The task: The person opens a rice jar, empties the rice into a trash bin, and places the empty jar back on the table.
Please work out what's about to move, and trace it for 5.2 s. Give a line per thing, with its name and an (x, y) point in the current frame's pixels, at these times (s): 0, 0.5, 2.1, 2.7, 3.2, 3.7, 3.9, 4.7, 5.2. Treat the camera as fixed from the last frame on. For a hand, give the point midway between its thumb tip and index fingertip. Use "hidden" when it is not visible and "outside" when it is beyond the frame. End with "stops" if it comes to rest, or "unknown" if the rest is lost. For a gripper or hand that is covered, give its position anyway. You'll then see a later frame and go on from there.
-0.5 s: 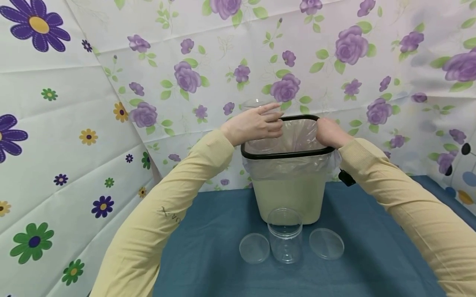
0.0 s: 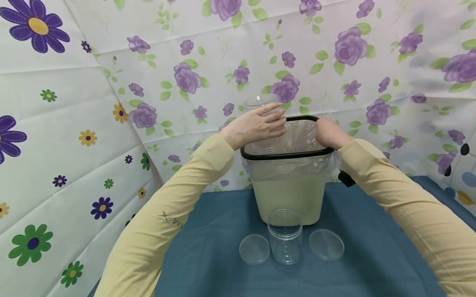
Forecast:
clear plastic rice jar: (263, 121) (263, 123) (264, 123) (264, 124) (265, 124) (266, 118) (264, 109) (258, 113) (253, 119)
left hand: (272, 124) (270, 126) (271, 123) (268, 122) (260, 116) (256, 117) (257, 115) (254, 114) (250, 116)

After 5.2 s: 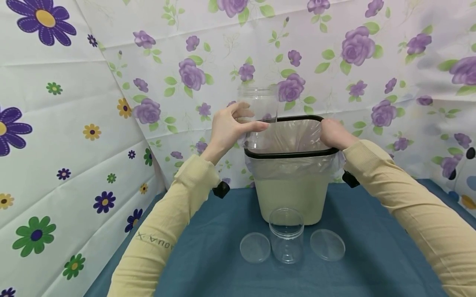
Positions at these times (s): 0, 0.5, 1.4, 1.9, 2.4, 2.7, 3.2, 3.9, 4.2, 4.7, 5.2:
clear plastic rice jar: (258, 117) (253, 128) (240, 140) (228, 154) (219, 175) (212, 190) (211, 210) (215, 227) (216, 230) (218, 233) (217, 235)
left hand: (255, 114) (252, 128) (239, 141) (225, 162) (216, 182) (212, 187) (211, 208) (214, 225) (214, 229) stops

